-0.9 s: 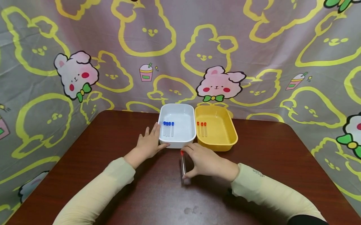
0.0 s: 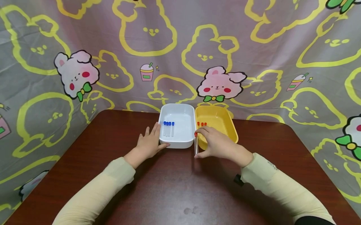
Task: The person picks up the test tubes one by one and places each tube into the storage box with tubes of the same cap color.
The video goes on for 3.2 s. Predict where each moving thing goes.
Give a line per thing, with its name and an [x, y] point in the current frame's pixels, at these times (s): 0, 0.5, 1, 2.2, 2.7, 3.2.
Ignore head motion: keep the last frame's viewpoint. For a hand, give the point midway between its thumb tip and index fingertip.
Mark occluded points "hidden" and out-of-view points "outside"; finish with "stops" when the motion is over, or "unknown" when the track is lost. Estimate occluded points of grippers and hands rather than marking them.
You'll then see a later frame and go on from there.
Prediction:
clear test tube with red cap: [196, 144] [205, 134] [212, 128] [211, 129] [211, 130] hidden
right hand: [195, 145] [205, 134] [211, 129] stops

